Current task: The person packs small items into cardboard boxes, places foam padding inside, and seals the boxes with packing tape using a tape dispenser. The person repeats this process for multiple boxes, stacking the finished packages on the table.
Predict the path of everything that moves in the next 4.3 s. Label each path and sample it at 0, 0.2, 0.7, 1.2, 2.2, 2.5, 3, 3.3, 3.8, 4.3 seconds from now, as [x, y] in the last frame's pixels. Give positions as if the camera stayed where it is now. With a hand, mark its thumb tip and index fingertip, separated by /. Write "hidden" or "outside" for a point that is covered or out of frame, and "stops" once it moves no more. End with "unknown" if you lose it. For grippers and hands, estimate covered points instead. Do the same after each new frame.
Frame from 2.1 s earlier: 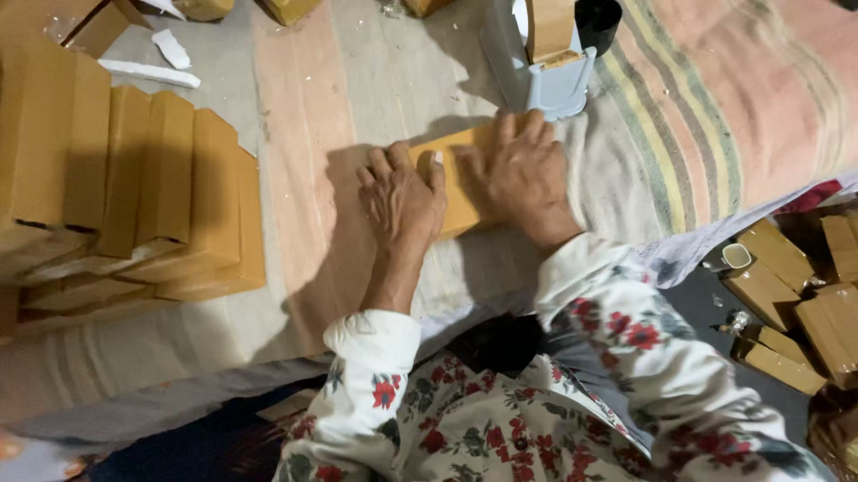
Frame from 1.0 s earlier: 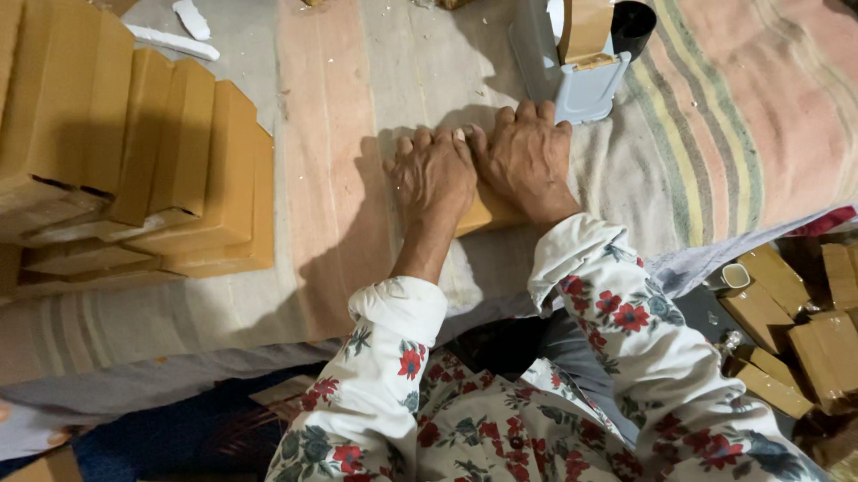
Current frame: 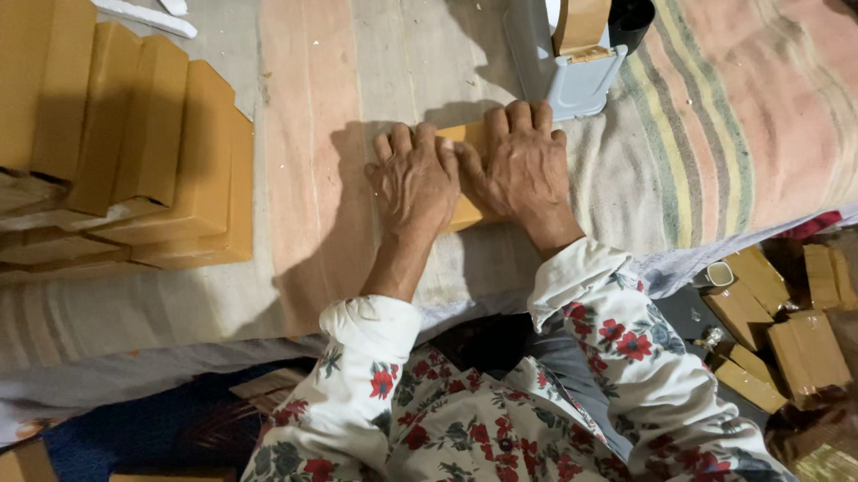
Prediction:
sealed brown cardboard box: [466, 174] [473, 177] [457, 172] [453, 189] [443, 158] [446, 166] [447, 171] [440, 160] stops
left hand: [449, 146]/[429, 143] [469, 129]/[429, 138] [432, 136]/[411, 171] [423, 166]/[417, 155] [413, 139]/[388, 116] [426, 137]/[398, 123] [417, 156]/[389, 128] [409, 137]/[389, 114] [424, 132]/[384, 124] [415, 128]/[381, 126]
right hand: [474, 150]/[497, 125] [500, 137]/[507, 115] [485, 131]/[513, 64] [431, 150]/[453, 143] [430, 160]/[480, 99] [432, 232]/[461, 127] [435, 176]/[467, 114] [445, 137]/[478, 118] [457, 125]/[485, 112] [439, 120]/[480, 109]

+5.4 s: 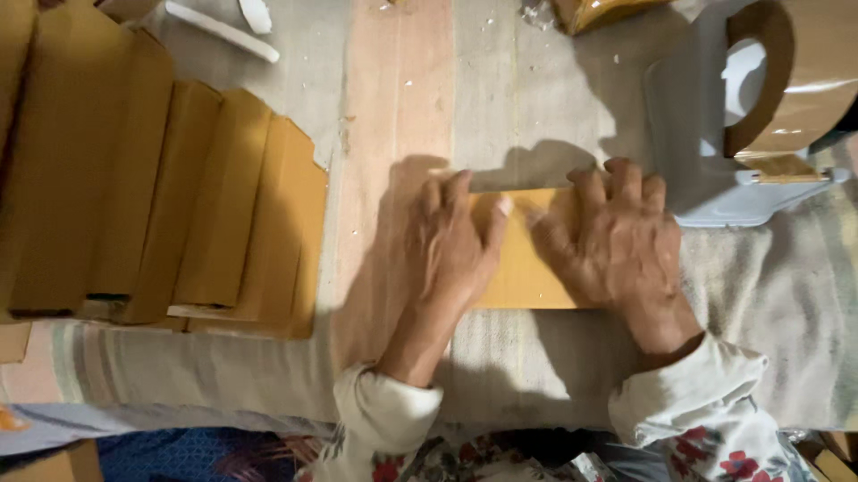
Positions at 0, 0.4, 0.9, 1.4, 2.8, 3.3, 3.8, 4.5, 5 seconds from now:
sealed brown cardboard box: [536, 248] [535, 251] [535, 282] outside hidden hidden hidden hidden hidden
brown cardboard box with flaps: hidden hidden outside outside outside outside [592, 234] [625, 233] [586, 224]
short white foam scrap: [255, 13] [255, 13] [255, 13] [255, 13] [255, 13] [255, 13] [255, 13] [358, 37] [344, 97]
left hand: [497, 208]/[462, 179] [461, 230]/[442, 190] [467, 292]/[412, 254] outside outside outside [470, 253]/[465, 251] [374, 38]/[350, 37] [304, 40]/[283, 25]
right hand: [538, 212]/[584, 178] [570, 215]/[590, 184] [617, 261]/[610, 236] [524, 326]/[522, 280] [539, 299]/[545, 293] [528, 301]/[534, 294] [671, 319]/[679, 287] [598, 275]/[625, 223] [579, 286]/[603, 232]

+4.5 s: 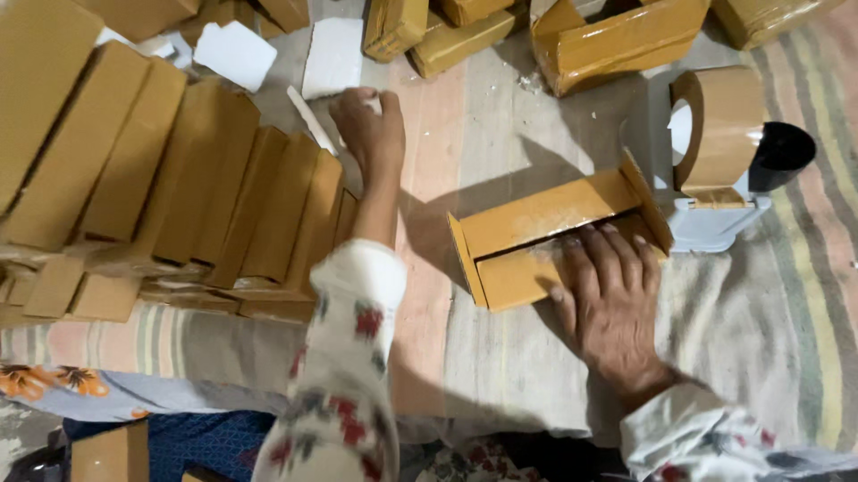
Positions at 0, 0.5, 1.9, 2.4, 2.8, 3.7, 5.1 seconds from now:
brown cardboard box with flaps: [556, 238] [542, 237] [567, 243] [588, 311] [541, 299] [543, 254] [544, 242]
white foam sheet: [332, 56] [313, 56] [466, 102] [617, 244] [561, 227] [557, 238] [530, 235]
short white foam scrap: [373, 104] [364, 146] stops
left hand: [385, 105]/[367, 105] [337, 109]/[322, 99] [449, 194]/[443, 152] [555, 353]/[535, 310] [494, 261]/[505, 234] [501, 252]/[497, 219] [426, 287]/[419, 240]
right hand: [550, 279]/[571, 236] [539, 291]/[562, 247] [550, 300]/[576, 227] [589, 316]/[588, 251] [600, 302]/[588, 270] [619, 322]/[607, 303] outside

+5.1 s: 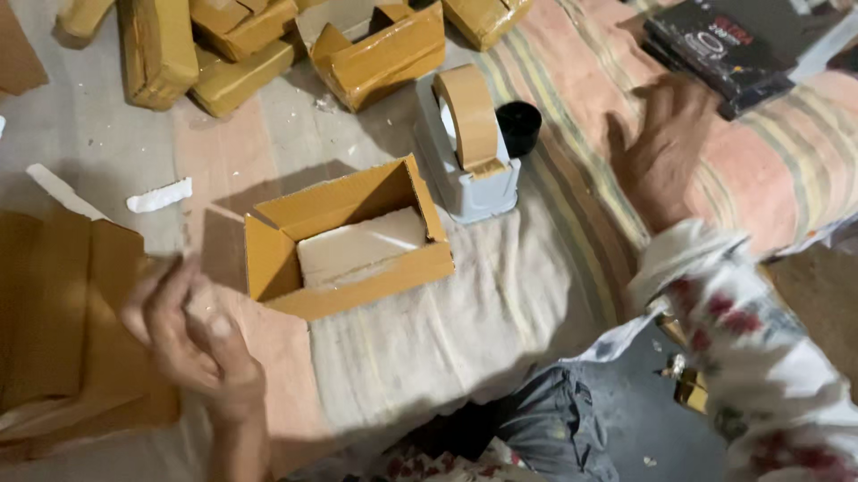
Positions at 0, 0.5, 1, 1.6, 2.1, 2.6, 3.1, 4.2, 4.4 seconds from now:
brown cardboard box with flaps: [349, 241] [349, 241] [328, 249] [328, 252] [328, 253] [342, 251] [335, 257] [352, 266] [344, 273]
black ULTRA product box: [717, 47] hidden hidden [364, 213] [242, 283] [319, 256] [340, 257] [351, 273] [342, 274]
left hand: [218, 308]/[205, 268] [257, 328]/[179, 299] [313, 306]/[287, 298] [311, 315]/[288, 309] [307, 313]/[288, 304] [336, 307]/[304, 293] [428, 300]/[396, 228] [392, 303]/[394, 307] [388, 315]/[397, 297]

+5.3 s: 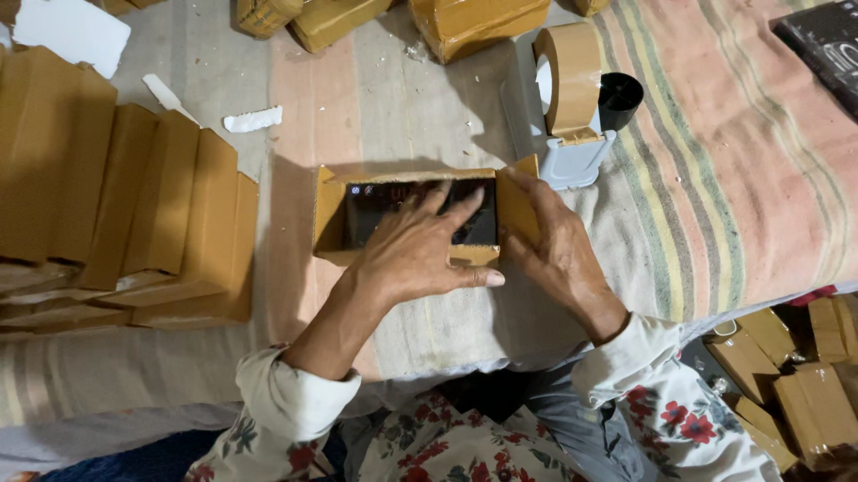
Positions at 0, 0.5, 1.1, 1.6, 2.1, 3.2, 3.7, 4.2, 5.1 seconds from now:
brown cardboard box with flaps: [418, 217] [416, 214] [419, 209] [423, 218] [435, 217] [452, 176] stops
brown packing tape roll: [568, 78] [568, 78] [568, 78] [568, 78] [568, 78] [564, 91] [566, 87] [580, 89] [589, 74]
left hand: [495, 287]/[469, 196] [453, 260]/[408, 172] [391, 246]/[363, 208] [414, 233]/[368, 169] [451, 221]/[412, 172] [579, 91]/[560, 115] [569, 81]/[569, 98] [584, 133]/[592, 116] [590, 139]/[599, 120]
right hand: [511, 234]/[518, 166] [456, 274]/[463, 200] [446, 246]/[454, 183] [470, 217]/[499, 166] [486, 211]/[494, 199] [576, 151]/[604, 113] [594, 129]/[598, 98] [609, 187]/[601, 186] [602, 198]/[603, 204]

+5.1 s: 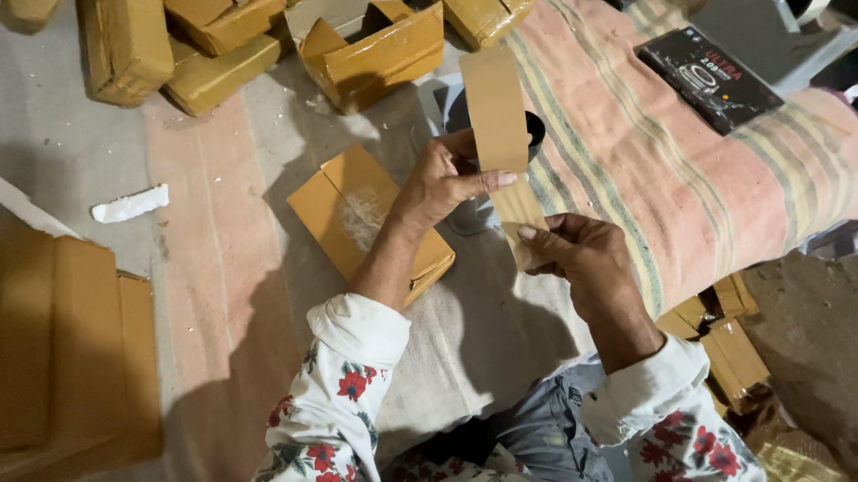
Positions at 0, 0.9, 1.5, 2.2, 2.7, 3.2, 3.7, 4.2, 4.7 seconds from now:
brown cardboard box with flaps: [369, 225] [369, 225] [369, 225] [369, 225] [375, 262] [401, 291] [393, 287] [402, 287] [400, 287]
brown packing tape roll: [495, 110] [485, 109] [486, 106] [484, 107] [469, 138] stops
strip of brown tape: [520, 221] [518, 216] [509, 207] [500, 280] [523, 346] [396, 298] [369, 286] [385, 276] [384, 273]
left hand: [507, 177]/[512, 154] [492, 128]/[479, 132] [512, 156]/[476, 141] [490, 136]/[470, 128] [387, 206]/[341, 185] [345, 257]/[315, 246] [317, 251]/[308, 246] stops
right hand: [529, 232]/[530, 234] [517, 219]/[517, 218] [505, 196]/[509, 220] [492, 265]/[497, 279] [513, 320]/[512, 329] [385, 276]/[405, 263] [367, 280]/[387, 260] [405, 274]/[406, 256] [416, 259]/[467, 244]

